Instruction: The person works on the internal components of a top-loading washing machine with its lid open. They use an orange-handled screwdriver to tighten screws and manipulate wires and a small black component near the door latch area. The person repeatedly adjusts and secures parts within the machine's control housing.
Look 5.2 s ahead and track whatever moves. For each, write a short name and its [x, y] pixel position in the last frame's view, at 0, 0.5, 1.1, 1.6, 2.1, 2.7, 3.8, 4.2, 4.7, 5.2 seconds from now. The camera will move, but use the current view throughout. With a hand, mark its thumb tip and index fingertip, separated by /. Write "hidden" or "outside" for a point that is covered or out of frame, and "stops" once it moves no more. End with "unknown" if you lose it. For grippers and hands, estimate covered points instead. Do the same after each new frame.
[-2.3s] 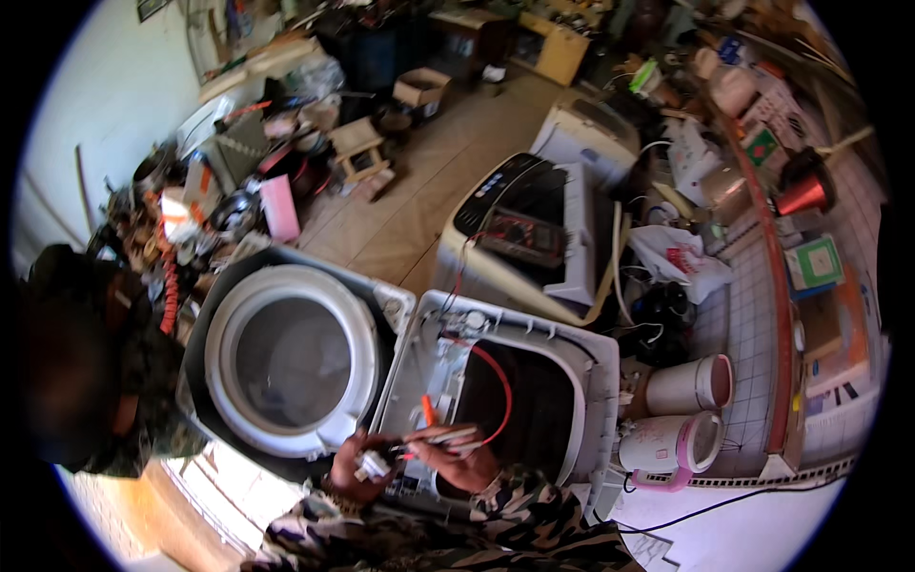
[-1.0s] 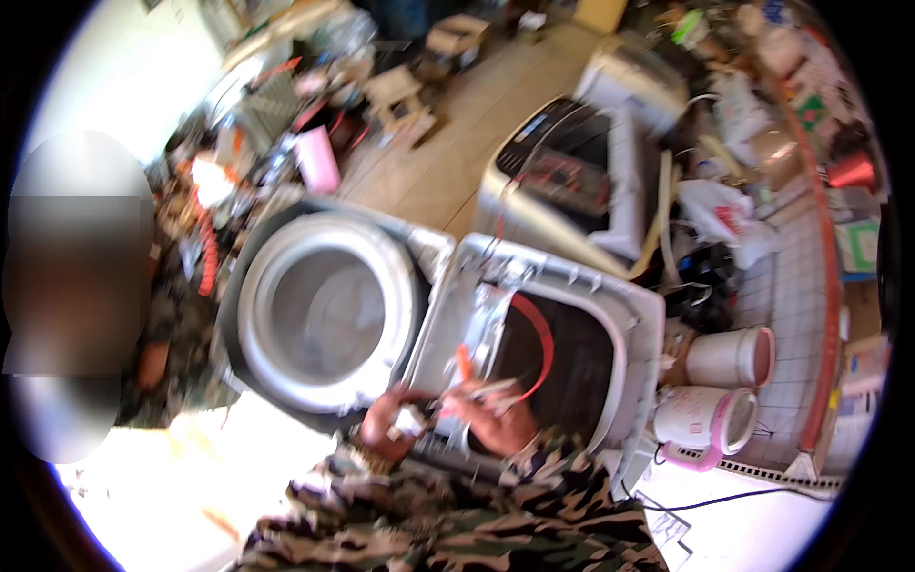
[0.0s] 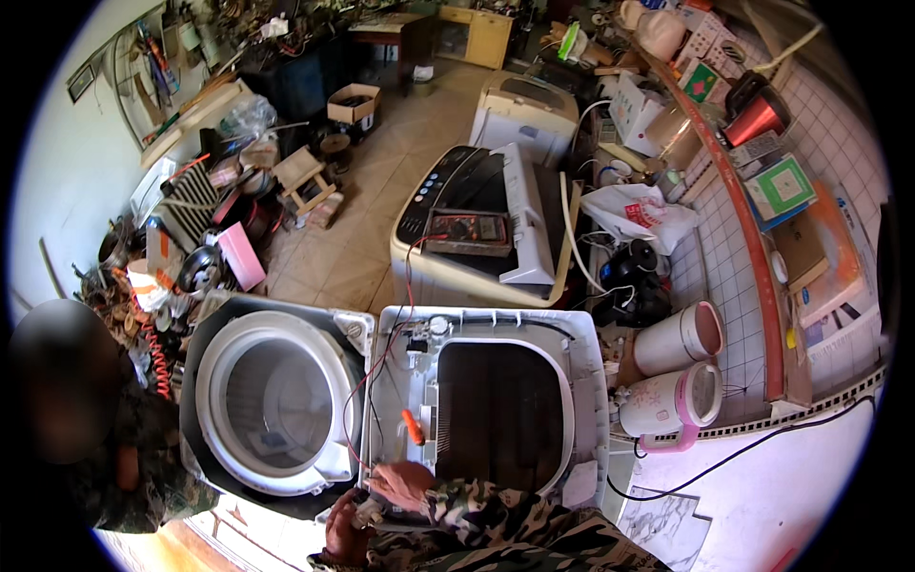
white plastic inlet valve: [367, 512] [402, 495] [539, 326] [548, 223] [550, 204] stops
left hand: [346, 505]/[359, 493] [388, 502]/[386, 483] [362, 532]/[360, 519] [367, 521]/[368, 517] [367, 512]/[372, 512] [328, 541]/[332, 540] [367, 524]/[372, 530] [368, 538]/[373, 545] [367, 569]/outside [396, 526]/[389, 509]
right hand: [367, 484]/[381, 478] [403, 501]/[398, 494] [545, 314]/[533, 324] [564, 229]/[548, 239] [441, 457]/[439, 461] [491, 493]/[501, 496] [622, 408]/[628, 396] [619, 400]/[621, 387] [636, 384]/[647, 362] [489, 487]/[477, 462]

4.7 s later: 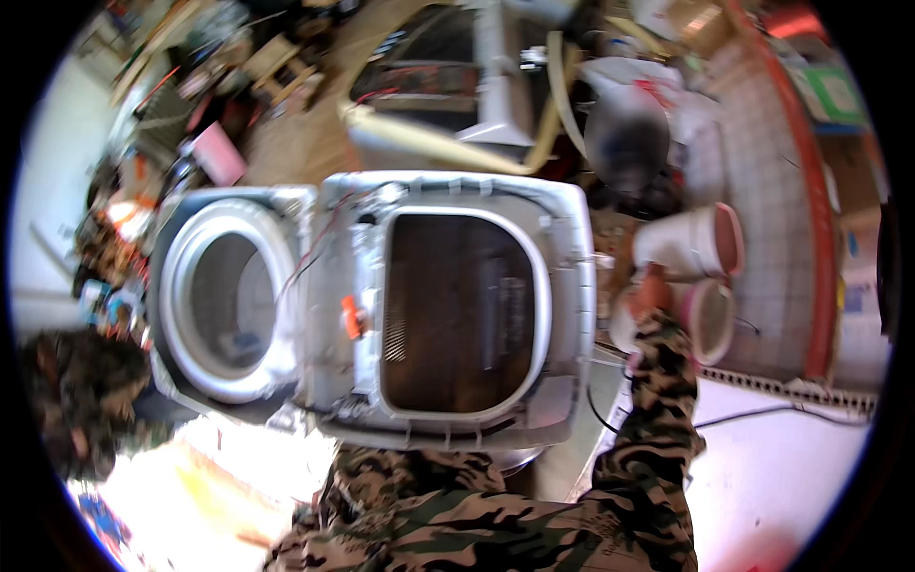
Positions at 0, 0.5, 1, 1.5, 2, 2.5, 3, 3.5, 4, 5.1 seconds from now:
white inlet valve with black coil: hidden [421, 380] [351, 417] [371, 420] [368, 422] [360, 421] [373, 413] [382, 378] [378, 399] [366, 394]
left hand: [337, 476]/[339, 480] [338, 436]/[334, 415] [340, 436]/[337, 418] [360, 445]/[357, 433] [353, 442]/[365, 442] [338, 431]/[348, 432] [336, 430]/[352, 429] [321, 417]/[323, 410] [325, 434]/[324, 430] [336, 412]/[334, 403]
right hand: [631, 288]/[646, 263] [433, 398]/[425, 364] [367, 435]/[355, 400] [373, 438]/[363, 405] [367, 435]/[371, 418] [370, 438]/[363, 401] [375, 426]/[366, 394] [385, 397]/[384, 366] [386, 416]/[373, 385] [367, 404]/[370, 395]

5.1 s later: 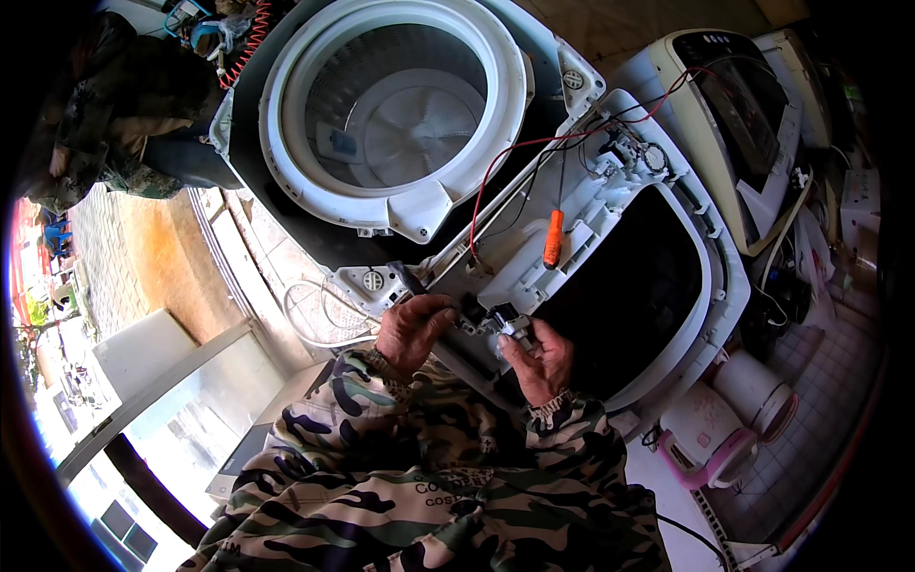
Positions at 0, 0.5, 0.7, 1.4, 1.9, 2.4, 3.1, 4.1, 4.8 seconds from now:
white inlet valve with black coil: [508, 325] [494, 322] stops
right hand: [504, 337]/[508, 326] [485, 335]/[500, 317] [484, 335]/[498, 315] [481, 338]/[497, 312] [485, 333]/[496, 312] [484, 331]/[496, 314] [485, 334]/[496, 312] [481, 326]/[493, 314] [480, 326]/[492, 319]

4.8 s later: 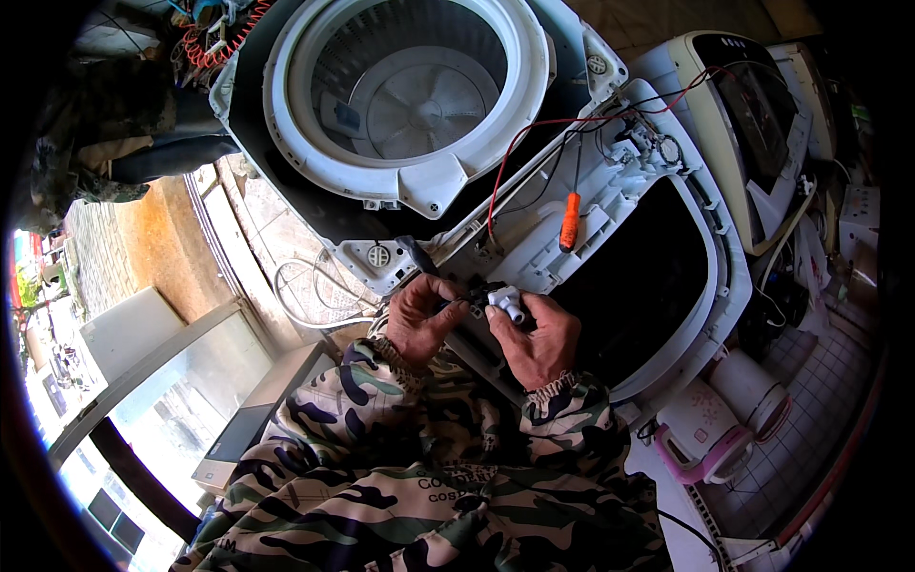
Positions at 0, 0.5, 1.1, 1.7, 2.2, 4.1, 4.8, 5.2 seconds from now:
white inlet valve with black coil: [502, 302] [499, 295] [496, 290] [486, 283] [491, 275] [480, 295] [452, 290] [454, 289]
multimeter probes with red and black leads: [495, 242] [495, 242] [495, 242] [495, 242] [495, 242] [495, 242] [498, 237] [544, 221]
left hand: [465, 306]/[453, 299] [471, 304]/[463, 281] [452, 307]/[448, 279] [468, 322]/[457, 282] [478, 319]/[471, 281] [482, 299]/[469, 257] [452, 304]/[453, 279] [456, 308]/[457, 278]
right hand: [494, 309]/[506, 301] [492, 304]/[506, 291] [510, 308]/[515, 272] [502, 299]/[490, 261] [497, 301]/[496, 253] [466, 323]/[498, 285] [489, 238]/[505, 220] [554, 206]/[553, 213]

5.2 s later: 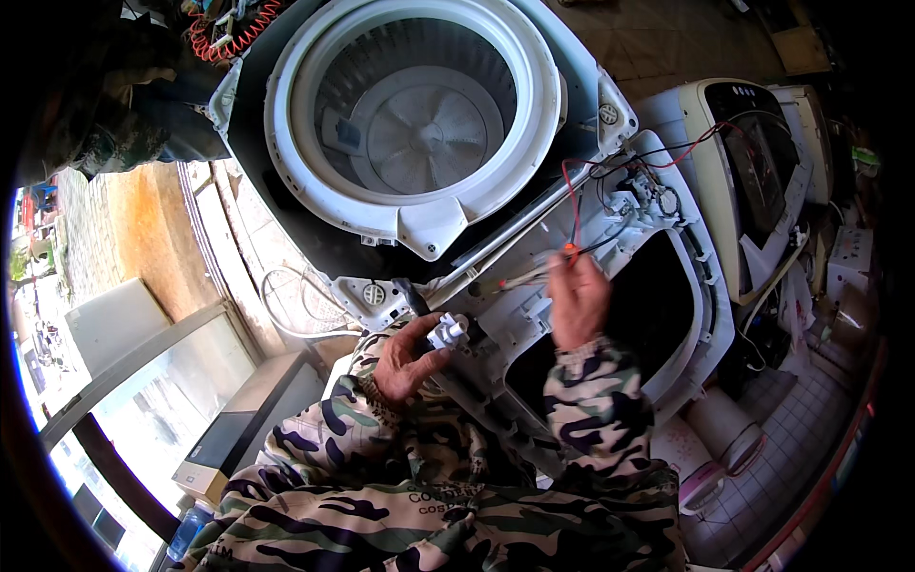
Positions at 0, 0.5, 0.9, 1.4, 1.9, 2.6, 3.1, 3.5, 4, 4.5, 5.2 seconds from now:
white inlet valve with black coil: [448, 332] [452, 332] [457, 333] [467, 326] [470, 324] [469, 324] [472, 323] [475, 320] [474, 319] [473, 317] [482, 317]
multimeter probes with red and black leads: [540, 270] [664, 225] stops
left hand: [449, 352]/[451, 320] [458, 356]/[451, 319] [462, 353]/[448, 319] [482, 337]/[457, 310] [486, 335]/[461, 309] [484, 334]/[461, 310] [485, 333]/[464, 307] [489, 334]/[471, 303] [489, 331]/[471, 303] [489, 326]/[472, 306] [493, 333]/[476, 297]
right hand: [552, 258]/[550, 264] [621, 256]/[631, 256] [508, 292]/[507, 284] [511, 293]/[513, 291] [509, 298]/[508, 298] [503, 295]/[506, 298] [505, 297]/[508, 302] [507, 298]/[510, 303] [504, 298]/[508, 302] [501, 301]/[502, 299] [509, 315]/[508, 307]

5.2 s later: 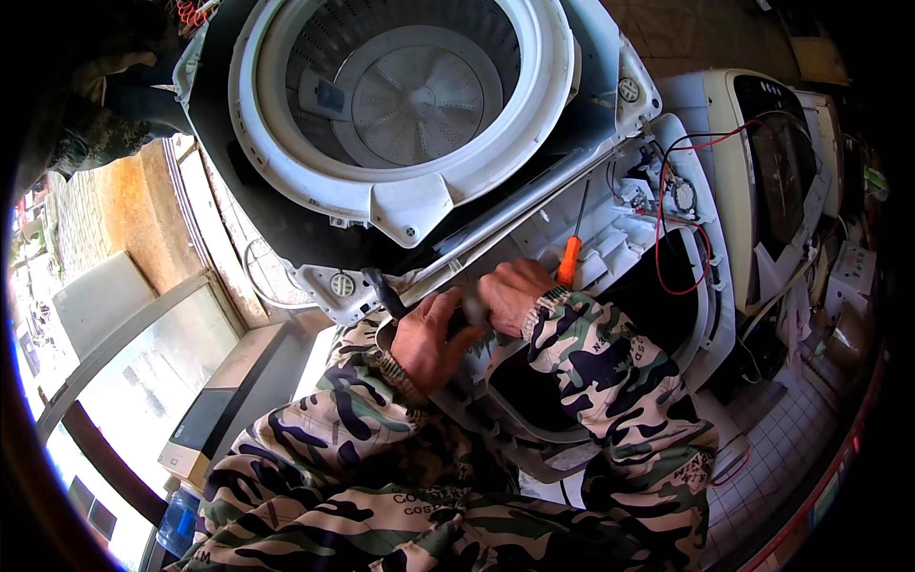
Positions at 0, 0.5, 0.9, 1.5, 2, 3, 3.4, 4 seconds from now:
left hand: [477, 331]/[459, 289] [476, 330]/[453, 289] [479, 331]/[458, 290] [485, 329]/[466, 286] [480, 326]/[461, 285] [462, 343]/[453, 298] [391, 360]/[388, 337] [390, 353]/[380, 330]
right hand: [497, 308]/[495, 298] [507, 299]/[509, 297] [501, 297]/[504, 299] [496, 301]/[498, 298] [506, 300]/[508, 298] [472, 321]/[490, 294] [474, 313]/[484, 296] [465, 321]/[483, 293]

